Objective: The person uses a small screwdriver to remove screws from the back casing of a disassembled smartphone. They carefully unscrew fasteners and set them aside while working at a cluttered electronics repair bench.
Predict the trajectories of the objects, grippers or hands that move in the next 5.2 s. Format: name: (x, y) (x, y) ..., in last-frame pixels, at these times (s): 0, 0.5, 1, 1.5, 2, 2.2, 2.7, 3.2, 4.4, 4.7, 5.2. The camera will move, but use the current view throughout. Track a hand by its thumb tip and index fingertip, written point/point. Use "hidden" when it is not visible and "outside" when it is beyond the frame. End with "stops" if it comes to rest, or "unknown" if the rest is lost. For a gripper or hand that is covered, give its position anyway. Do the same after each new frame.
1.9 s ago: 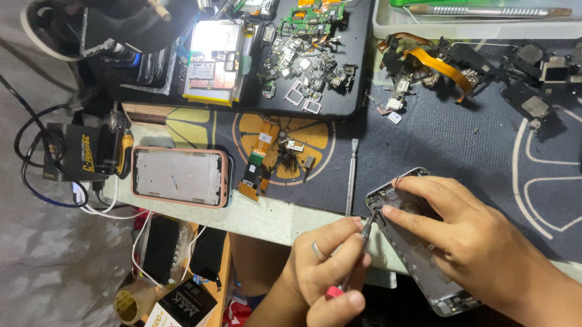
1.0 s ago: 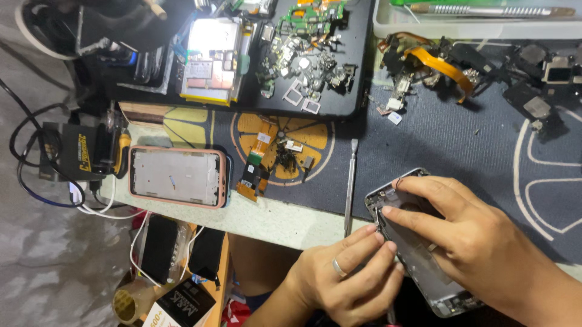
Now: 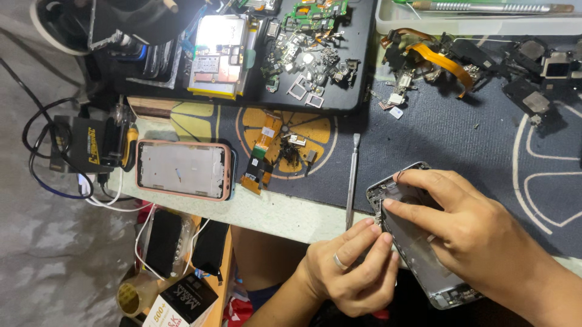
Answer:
small screwdriver with red cap: (379, 227) (380, 228) (379, 227) (372, 259) (375, 259) (375, 249) (368, 233) (369, 229) (372, 233) stops
gray smartphone back casing: (425, 237) (426, 239) (424, 239) (429, 242) (429, 249) (408, 249) stops
left hand: (391, 262)/(392, 256) (392, 264)/(390, 258) (395, 265)/(394, 256) (378, 262)/(381, 251) (384, 253)/(385, 250) (379, 253)/(387, 235) (383, 238)/(377, 225) (382, 236)/(378, 222) (382, 233)/(383, 222) (384, 233)/(384, 223) (387, 235)/(388, 224)
right hand: (421, 229)/(393, 201) (420, 230)/(391, 202) (423, 229)/(392, 201) (406, 212)/(390, 175) (411, 190)/(406, 176) (418, 188)/(419, 177) (427, 181)/(423, 180) (430, 175)/(428, 182) (426, 179)/(425, 179) (421, 180)/(428, 179) (423, 182)/(431, 179)

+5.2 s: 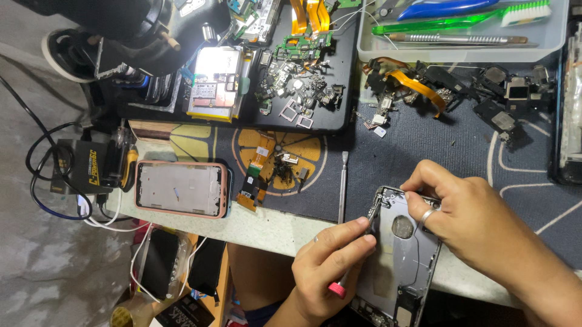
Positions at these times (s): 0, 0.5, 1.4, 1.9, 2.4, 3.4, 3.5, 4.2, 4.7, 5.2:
small screwdriver with red cap: (359, 245) (362, 249) (287, 232) (303, 201) (327, 213) (305, 211) (292, 208) (321, 202) (315, 199) (336, 224)
gray smartphone back casing: (397, 260) (396, 259) (388, 252) (389, 250) (382, 242) (385, 242) (386, 242) (389, 240) (380, 226) (475, 215)
left hand: (371, 247)/(369, 237) (368, 251)/(372, 241) (300, 232)/(293, 218) (316, 200)/(308, 187) (347, 216)/(339, 207) (310, 214)/(305, 199) (292, 210)/(291, 192) (334, 203)/(327, 193) (329, 199)/(322, 189) (345, 233)/(345, 219)
right hand: (405, 197)/(412, 195) (407, 198)/(410, 199) (405, 192)/(396, 181) (411, 191)/(395, 174) (424, 187)/(403, 177) (427, 180)/(398, 174) (429, 181)/(399, 174) (432, 181)/(401, 172) (403, 217)/(415, 165) (482, 202)/(513, 165)

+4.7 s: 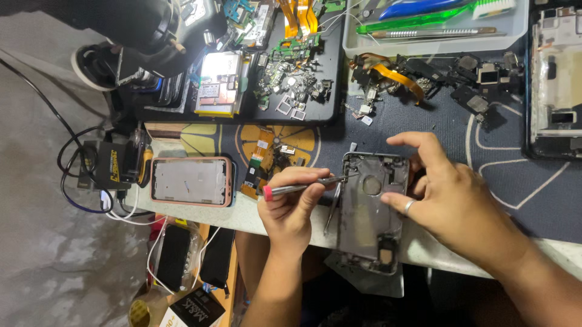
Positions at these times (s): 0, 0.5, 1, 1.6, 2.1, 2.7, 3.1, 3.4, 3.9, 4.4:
small screwdriver with red cap: (306, 185) (326, 207) (328, 179) (337, 149) (467, 129) (472, 120) (313, 150) (316, 171) (337, 176) (354, 178)
gray smartphone back casing: (372, 213) (450, 189) (429, 192) (426, 196) (411, 210) (416, 211) (431, 197) (430, 187) (423, 186) (419, 187)
thin metal pry tool: (336, 193) (336, 193) (344, 178) (344, 141) (472, 136) (468, 129) (451, 134) stops
left hand: (320, 186)/(313, 176) (334, 215)/(335, 202) (337, 180)/(337, 176) (338, 153)/(336, 144) (456, 136)/(449, 127) (462, 134)/(464, 115) (324, 154)/(323, 141) (327, 169)/(310, 156) (349, 181)/(303, 173) (360, 186)/(322, 175)
right hand: (393, 203)/(403, 153) (456, 178)/(481, 140) (438, 213)/(420, 138) (437, 209)/(418, 146) (422, 223)/(395, 177) (414, 217)/(403, 170) (444, 211)/(436, 172) (455, 207)/(441, 167) (447, 209)/(433, 168) (444, 213)/(429, 173)

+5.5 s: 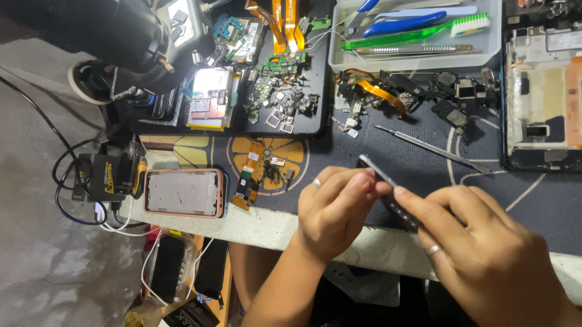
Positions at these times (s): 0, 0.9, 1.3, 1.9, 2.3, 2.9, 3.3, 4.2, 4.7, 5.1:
small screwdriver with red cap: (368, 184) (357, 172) (358, 171) (363, 169) (361, 169) (377, 170) (374, 170) (382, 181) (385, 170) (376, 169)
left hand: (380, 182)/(365, 176) (370, 174)/(342, 164) (372, 174)/(345, 161) (376, 171)/(351, 161) (374, 171)/(350, 163) (378, 174)/(369, 163) (374, 172)/(367, 165) (401, 181)/(377, 177) (380, 172)/(378, 172) (388, 171)/(373, 166)
right hand: (426, 238)/(403, 194) (426, 227)/(404, 188) (427, 228)/(406, 190) (425, 229)/(405, 189) (426, 223)/(407, 185) (426, 229)/(405, 185) (428, 227)/(405, 188) (428, 228)/(415, 193) (431, 226)/(416, 187) (429, 223)/(412, 183)

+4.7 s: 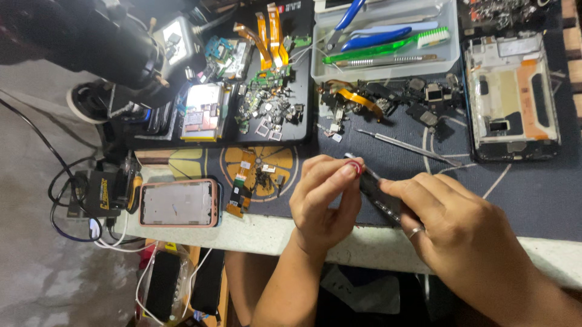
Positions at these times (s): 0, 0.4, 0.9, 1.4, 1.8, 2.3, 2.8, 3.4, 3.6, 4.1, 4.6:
small screwdriver with red cap: (356, 169) (349, 169) (349, 173) (346, 172) (341, 175) (339, 176) (328, 174) (326, 165) (333, 166) (339, 172) (320, 171)
left hand: (355, 172)/(348, 170) (363, 171)/(345, 165) (352, 173)/(341, 172) (348, 173)/(339, 170) (361, 175)/(335, 172) (363, 177)/(333, 170) (341, 175)/(310, 172) (314, 160)/(281, 149) (321, 160)/(288, 149) (342, 164)/(303, 154) (319, 164)/(280, 156)
right hand: (406, 221)/(389, 185) (404, 218)/(385, 181) (404, 218)/(387, 184) (403, 217)/(385, 183) (403, 217)/(385, 183) (403, 217)/(385, 183) (401, 215)/(386, 179) (395, 198)/(387, 176) (389, 196)/(388, 179) (385, 194)/(392, 187) (396, 201)/(393, 160)

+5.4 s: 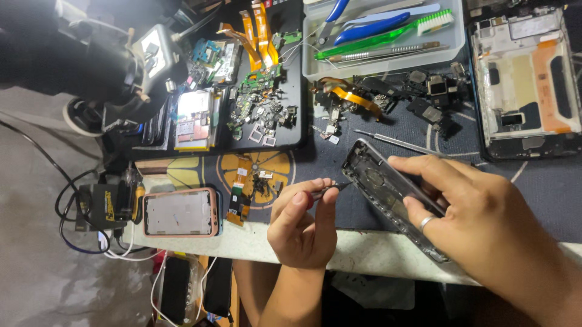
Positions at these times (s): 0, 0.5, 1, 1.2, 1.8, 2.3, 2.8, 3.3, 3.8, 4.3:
small screwdriver with red cap: (320, 193) (325, 197) (335, 203) (339, 202) (341, 202) (362, 200) (362, 197) (366, 197) (356, 195) (366, 198)
gray smartphone back casing: (398, 200) (395, 197) (394, 195) (393, 195) (391, 198) (383, 202) stops
left hand: (332, 193)/(301, 194) (334, 194)/(301, 197) (346, 202)/(313, 200) (349, 202)/(315, 202) (353, 200)/(320, 196) (370, 205)/(366, 199) (371, 203)/(368, 198) (365, 203)/(365, 197) (368, 198)/(358, 195) (370, 208)/(363, 203)
right hand: (407, 206)/(396, 161) (404, 213)/(391, 169) (406, 204)/(391, 163) (407, 206)/(391, 166) (405, 212)/(386, 171) (399, 228)/(381, 184) (403, 231)/(378, 185) (400, 226)/(388, 189) (406, 238)/(379, 182) (408, 235)/(381, 180)

